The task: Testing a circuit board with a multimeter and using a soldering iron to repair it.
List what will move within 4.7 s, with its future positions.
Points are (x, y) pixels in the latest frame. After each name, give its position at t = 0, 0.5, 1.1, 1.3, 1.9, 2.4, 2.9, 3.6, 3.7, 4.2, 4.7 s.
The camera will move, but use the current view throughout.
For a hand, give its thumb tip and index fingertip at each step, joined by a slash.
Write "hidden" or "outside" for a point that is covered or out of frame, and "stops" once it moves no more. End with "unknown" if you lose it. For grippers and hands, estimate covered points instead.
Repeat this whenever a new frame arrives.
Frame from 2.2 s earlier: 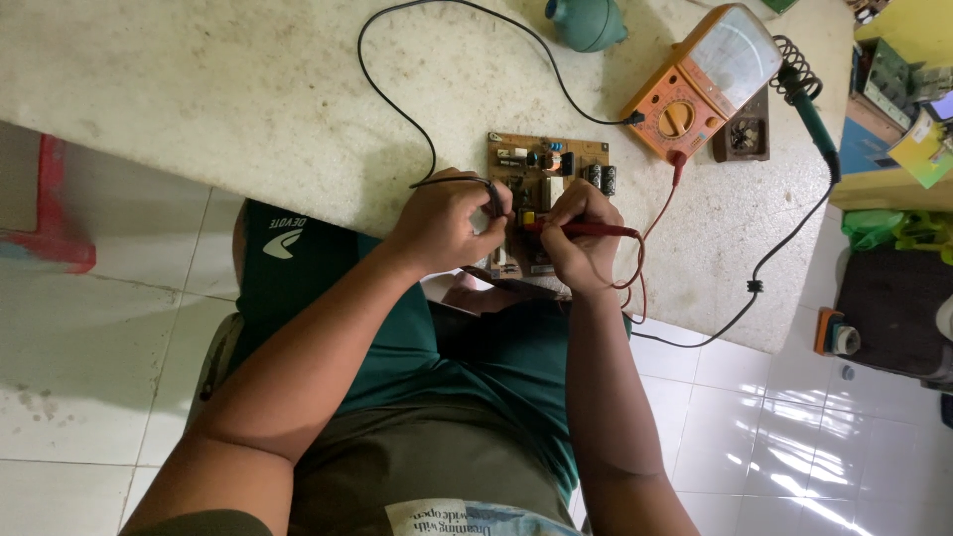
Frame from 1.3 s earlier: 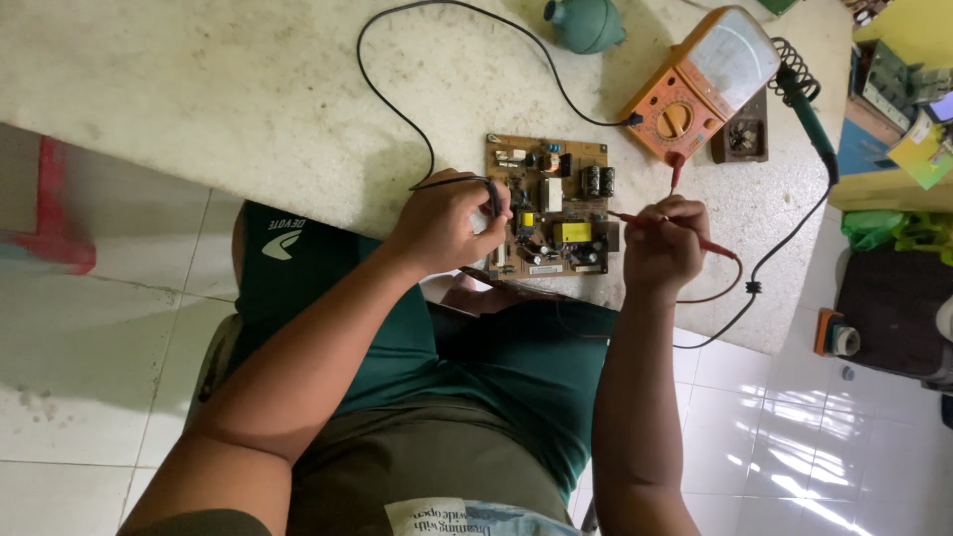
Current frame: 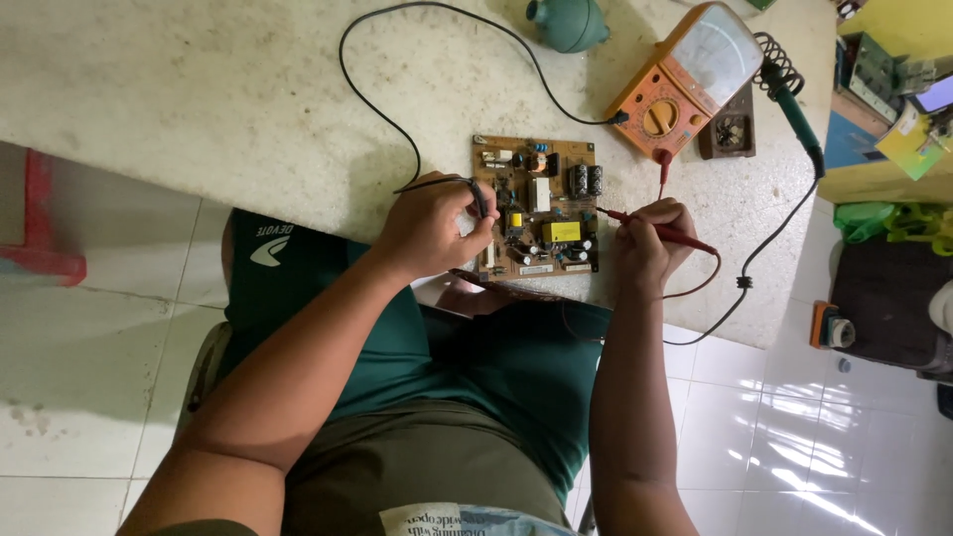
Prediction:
red multimeter probe: (658, 231) (658, 230) (658, 229) (663, 231) (659, 230) (661, 231) (646, 226) stops
left hand: (486, 221)/(486, 219) (489, 218)/(487, 218) (489, 217)/(488, 217) (489, 218)/(487, 218) (488, 219)/(485, 218) (491, 216)/(486, 219) (490, 217)/(486, 218) (492, 216)/(487, 219) (490, 217)/(487, 218) (490, 216)/(487, 215) (501, 206)/(502, 207)
right hand: (629, 225)/(643, 230) (630, 220)/(643, 227) (628, 222)/(640, 225) (633, 223)/(646, 228) (630, 224)/(641, 228) (631, 222)/(642, 228) (616, 222)/(627, 222) (608, 220)/(622, 219) stops

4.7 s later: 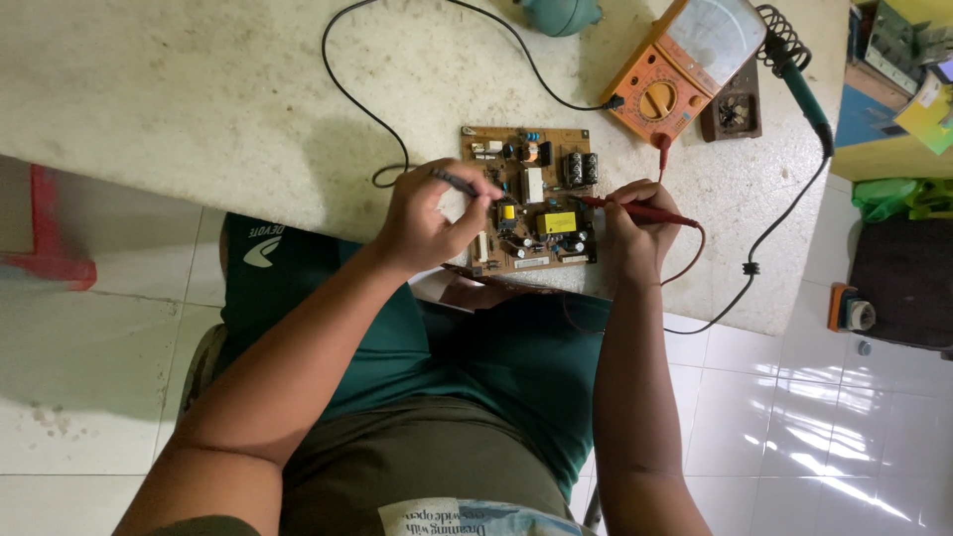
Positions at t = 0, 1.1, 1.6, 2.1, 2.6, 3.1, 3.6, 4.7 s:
red multimeter probe: (639, 210) (637, 211) (637, 210) (637, 292) (622, 303) (616, 301) stops
black multimeter probe: (465, 186) (506, 232) (508, 232) (509, 227) stops
left hand: (489, 201)/(489, 201) (523, 227)/(530, 228) (527, 226)/(531, 226) stops
right hand: (606, 207)/(618, 207) (608, 207)/(619, 207) (605, 208)/(617, 207) (625, 268)/(632, 277) (603, 287)/(616, 299) (597, 281)/(606, 292) (596, 279)/(605, 289) (596, 278)/(595, 276)

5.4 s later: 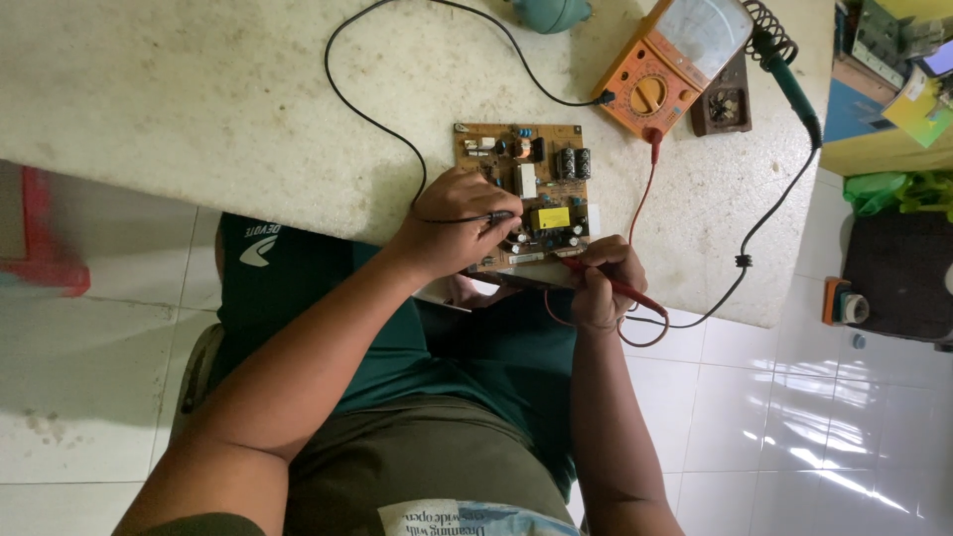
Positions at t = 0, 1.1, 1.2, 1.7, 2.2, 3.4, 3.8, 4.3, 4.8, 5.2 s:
red multimeter probe: (614, 286) (617, 285) (615, 286) (610, 285) (609, 288) (614, 278) (618, 277) (663, 269) (753, 192) (737, 180)
black multimeter probe: (500, 216) (509, 254) (508, 255) (508, 256) (509, 254) (509, 253) (508, 253) (483, 203) (428, 76) (433, 81)
left hand: (517, 218)/(524, 213) (526, 251)/(527, 249) (527, 249)/(524, 250) (528, 250)/(523, 250) (528, 251)/(523, 249) (529, 251)/(527, 248) (529, 251)/(526, 248) (503, 206)/(509, 200) (442, 90)/(440, 84) (448, 97)/(438, 80)
right hand: (591, 269)/(590, 266) (591, 268)/(590, 267) (592, 268)/(591, 267) (587, 268)/(589, 266) (596, 268)/(595, 265) (595, 261)/(593, 257) (597, 256)/(594, 256) (626, 252)/(635, 254) (714, 182)/(739, 184) (699, 173)/(720, 180)

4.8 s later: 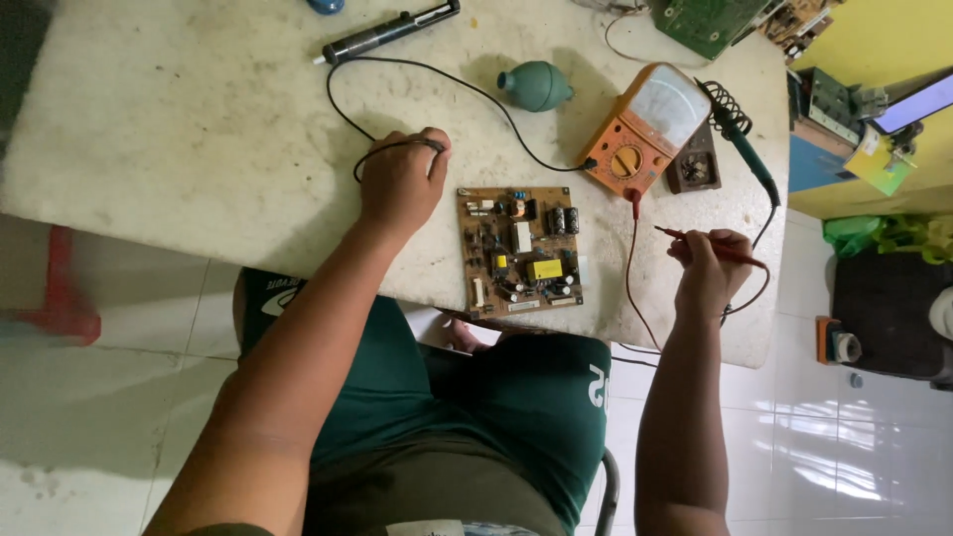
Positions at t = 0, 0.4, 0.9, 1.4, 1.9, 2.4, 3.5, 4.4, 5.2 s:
brown and green circuit board: (520, 250) (520, 250) (520, 250) (521, 254) (521, 255) (573, 242) (536, 229) stops
red multimeter probe: (715, 249) (702, 237) (628, 276) stops
teal rubber blower bulb: (535, 86) (535, 86) (535, 86) (535, 86) (535, 86) (535, 86) (535, 86) (605, 197) (558, 147)
right hand: (691, 233)/(713, 235) (677, 225)/(697, 231) (639, 279)/(669, 276) (506, 326)/(551, 257) (510, 328)/(547, 260) (558, 299)/(592, 262) (584, 192)/(597, 170) (586, 195)/(615, 180) (522, 155)/(563, 129)

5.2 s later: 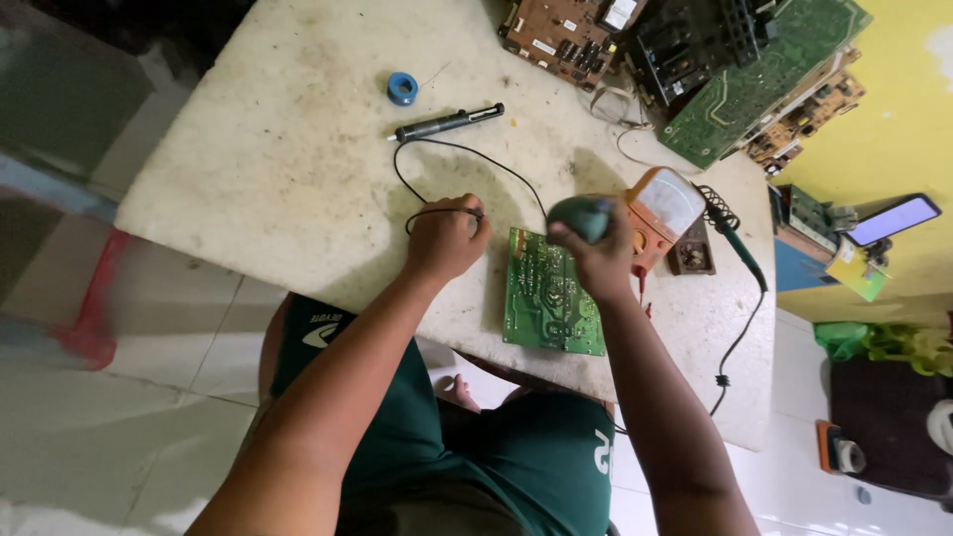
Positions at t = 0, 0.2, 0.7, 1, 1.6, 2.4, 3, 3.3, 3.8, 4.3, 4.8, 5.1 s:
teal rubber blower bulb: (581, 222) (544, 242) (608, 161) (561, 165) (575, 167) stops
teal-handled soldering iron: (740, 249) (740, 249) (740, 249) (740, 249) (740, 249) (740, 249) (751, 243) (769, 306) (663, 329) (650, 330) stops
left hand: (484, 219)/(478, 217) (483, 221)/(477, 220) (492, 227)/(480, 220) (487, 225)/(479, 222) (487, 227)/(478, 219) (484, 226)/(475, 218) (485, 219)/(478, 218) (484, 220)/(478, 213) (496, 279)/(481, 239) (518, 343)/(504, 275) (521, 341)/(510, 281) (522, 341)/(510, 282)
right hand: (549, 227)/(585, 209) (512, 249)/(531, 231) (582, 180)/(622, 131) (571, 195)/(576, 137) (719, 281)/(717, 271) (697, 325)/(707, 302) (774, 241)/(771, 243) (802, 346)/(794, 336) (691, 352)/(685, 333) (666, 348)/(669, 342) stops

